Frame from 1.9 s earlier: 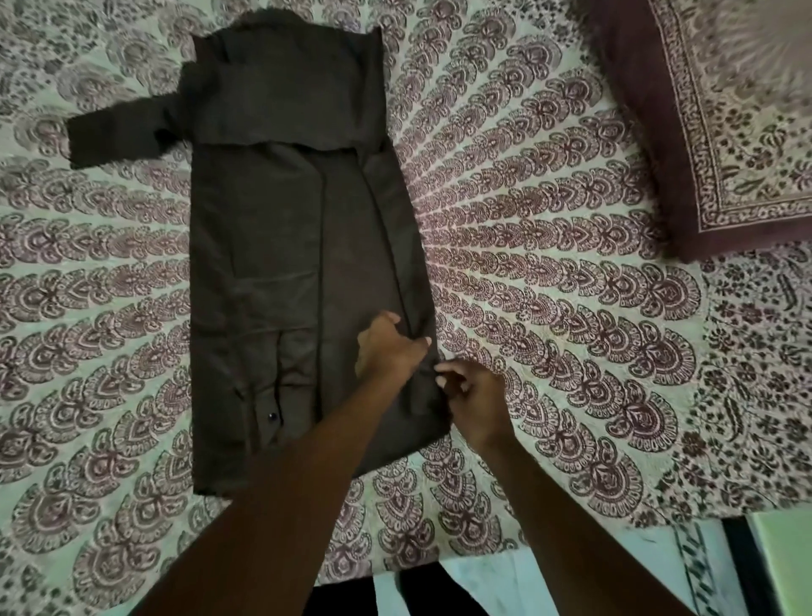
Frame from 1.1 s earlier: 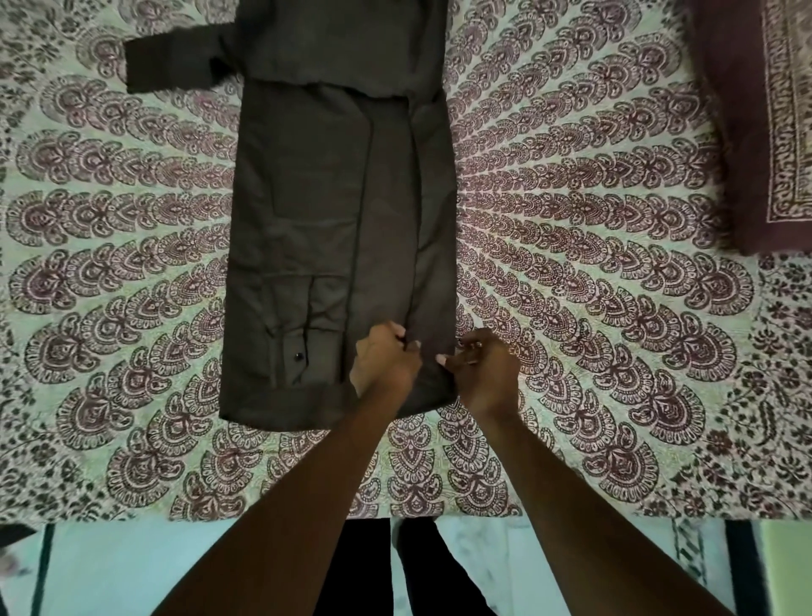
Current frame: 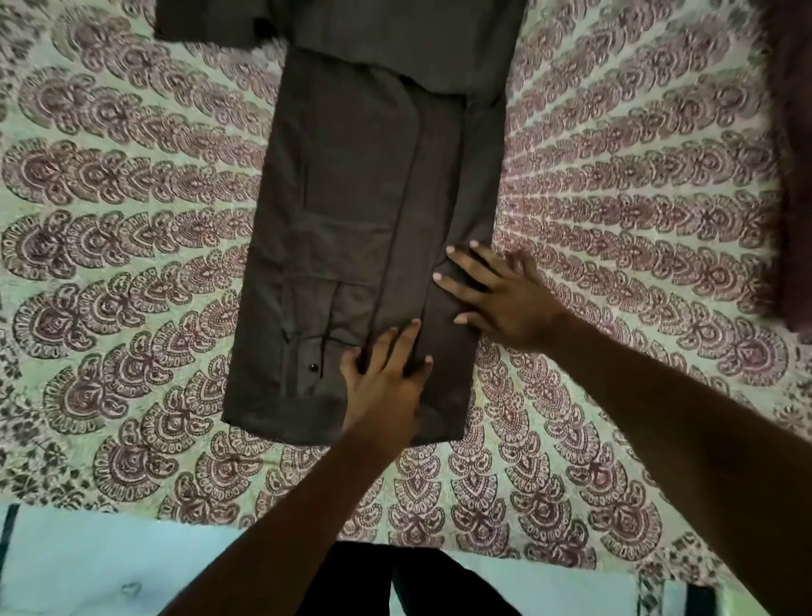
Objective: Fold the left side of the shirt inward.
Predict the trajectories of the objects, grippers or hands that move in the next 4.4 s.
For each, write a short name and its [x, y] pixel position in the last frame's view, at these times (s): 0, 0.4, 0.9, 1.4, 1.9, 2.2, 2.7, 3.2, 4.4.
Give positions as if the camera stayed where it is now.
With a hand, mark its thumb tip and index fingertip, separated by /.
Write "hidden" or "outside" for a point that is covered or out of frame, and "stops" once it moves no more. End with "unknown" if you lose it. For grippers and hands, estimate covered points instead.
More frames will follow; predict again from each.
left hand: [414, 400]/[422, 367] [416, 360]/[421, 345] [432, 407]/[435, 309] [440, 393]/[447, 281] [477, 232]/[465, 195] [477, 233]/[468, 189] [472, 238]/[466, 193] stops
right hand: [457, 312]/[442, 274] [462, 319]/[443, 284] [476, 227]/[464, 186] [482, 189]/[464, 153] [493, 162]/[471, 135] [490, 42]/[484, 26] outside [480, 52]/[480, 41] outside

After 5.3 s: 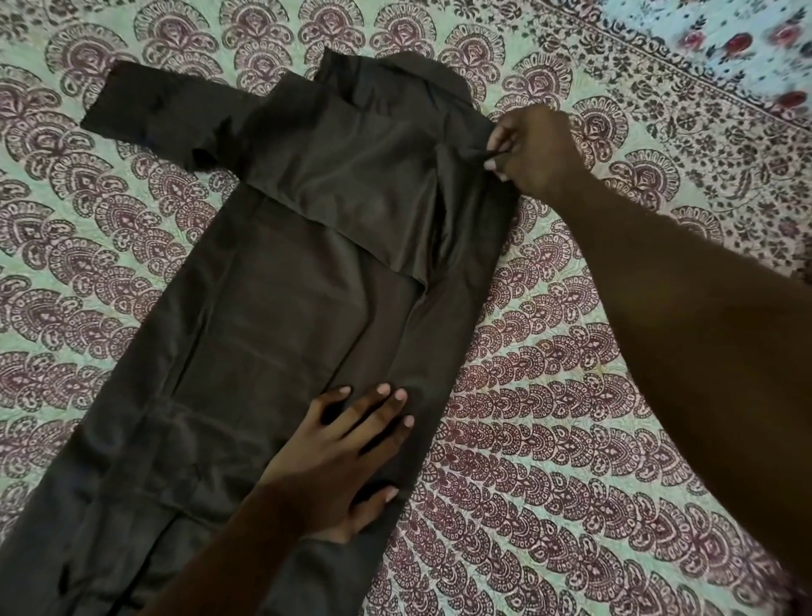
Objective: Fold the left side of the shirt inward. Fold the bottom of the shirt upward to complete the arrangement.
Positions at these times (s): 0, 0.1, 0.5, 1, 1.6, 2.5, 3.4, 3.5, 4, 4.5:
dark brown button-up shirt: [304, 349] [303, 349] [303, 352] [300, 354] [300, 354] [300, 354] [337, 373] [347, 370] [332, 364] [294, 372]
left hand: [386, 487]/[400, 418] [386, 487]/[401, 418] [386, 487]/[400, 418] [385, 486]/[399, 417] [390, 489]/[397, 417] outside [190, 334]/[195, 263] [189, 335]/[196, 262] [187, 331]/[194, 260] [221, 315]/[236, 284]
right hand: [492, 171]/[493, 162] [500, 164]/[492, 151] [445, 300]/[450, 260] [433, 300]/[459, 241] [430, 379]/[443, 331] outside [176, 170]/[187, 129] [157, 159]/[154, 107] [166, 109]/[175, 89] [326, 310]/[340, 282]

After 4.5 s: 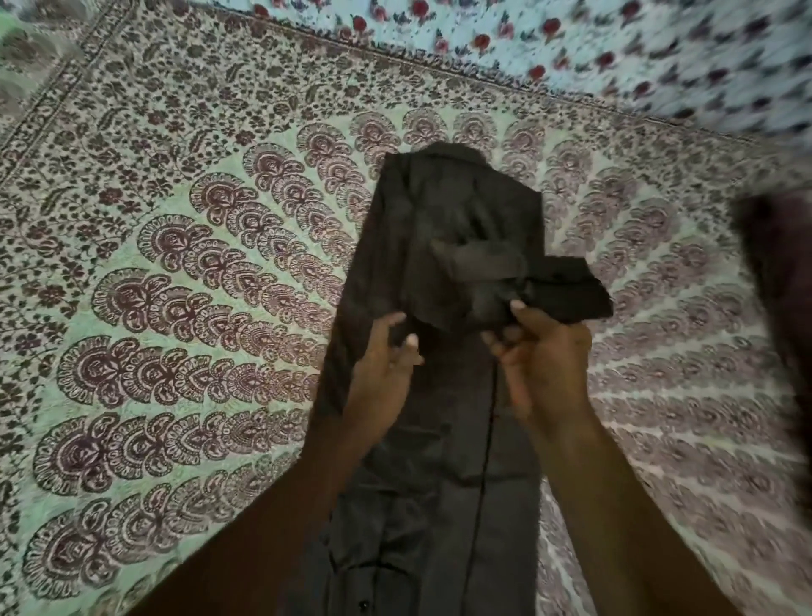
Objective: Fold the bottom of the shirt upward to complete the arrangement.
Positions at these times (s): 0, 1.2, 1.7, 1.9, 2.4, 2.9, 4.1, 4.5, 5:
dark brown button-up shirt: [434, 375] [435, 397] [429, 385] [425, 374] [425, 369] [420, 377] [424, 368] stops
left hand: [414, 335]/[408, 316] [486, 505]/[500, 461] [495, 522]/[486, 470] [474, 539]/[466, 472] [458, 538]/[453, 475] [464, 367]/[452, 335] [472, 273]/[476, 297] [490, 280]/[485, 288] [496, 262]/[481, 291]
right hand: [507, 305]/[518, 286] outside outside outside [501, 607]/outside [523, 376]/[533, 375] [499, 252]/[515, 255] [555, 251]/[566, 263] [554, 265]/[541, 269]

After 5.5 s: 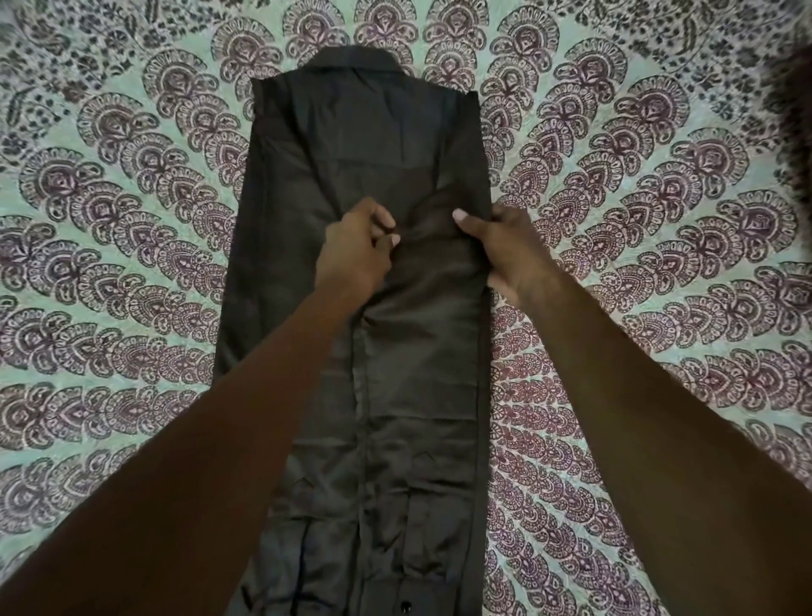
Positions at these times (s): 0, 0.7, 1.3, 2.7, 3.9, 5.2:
dark brown button-up shirt: [355, 349] [360, 332] [360, 326] [356, 357] [355, 371] [356, 345]
left hand: [390, 237]/[388, 229] [377, 229]/[377, 227] [383, 213]/[376, 215] [393, 402]/[370, 342] [373, 604]/[361, 531] [380, 340]/[364, 280]
right hand: [452, 222]/[449, 220] [443, 114]/[471, 90] [449, 114]/[476, 102] [442, 395]/[466, 357] outside/[468, 547] [412, 230]/[398, 174]

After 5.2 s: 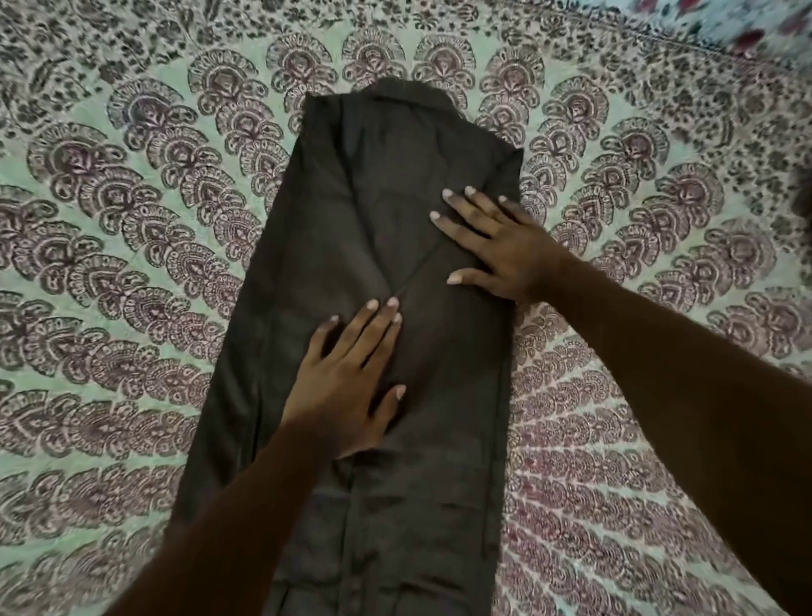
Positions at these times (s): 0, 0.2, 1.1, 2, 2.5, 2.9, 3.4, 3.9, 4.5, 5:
dark brown button-up shirt: [362, 387] [362, 387] [362, 387] [362, 387] [364, 410] [363, 418] [382, 332] [376, 337] stops
left hand: [398, 385]/[390, 316] [396, 385]/[389, 315] [397, 386]/[386, 324] outside/[316, 582] outside outside/[211, 609] [238, 418]/[247, 402] [209, 393]/[161, 376] [328, 471]/[321, 396] [324, 461]/[326, 390]
right hand: [449, 273]/[440, 213] [452, 229]/[441, 175] [445, 396]/[458, 338] outside outside outside [482, 410]/[482, 386] [473, 422]/[501, 384] [387, 474]/[410, 404] [372, 476]/[379, 407]

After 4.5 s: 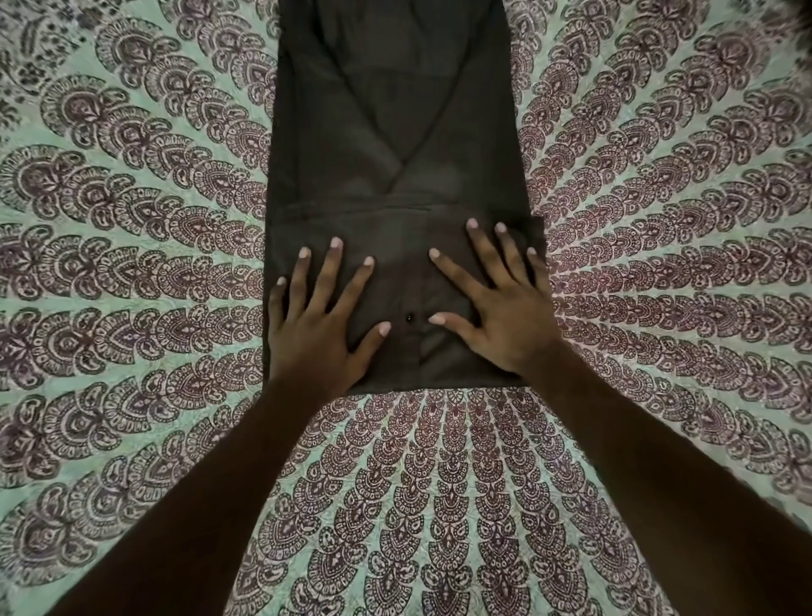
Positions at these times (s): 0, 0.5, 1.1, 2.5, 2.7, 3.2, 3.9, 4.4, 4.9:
dark brown button-up shirt: [400, 197] [400, 197] [405, 196] [393, 64] [391, 69] [391, 69] [390, 68] [396, 14] outside
left hand: [385, 324]/[363, 261] [379, 316]/[366, 252] [317, 425]/[313, 352] [334, 13]/outside [372, 80]/[364, 36] [375, 77]/[357, 20] [311, 129]/[276, 143] [359, 110]/[341, 35] [284, 97]/[306, 95]
right hand: [437, 312]/[443, 251] [424, 317]/[416, 260] [510, 407]/[492, 340] outside [391, 77]/[390, 36] [419, 58]/[433, 7] [322, 53]/[342, 75] [295, 59]/[319, 29] outside

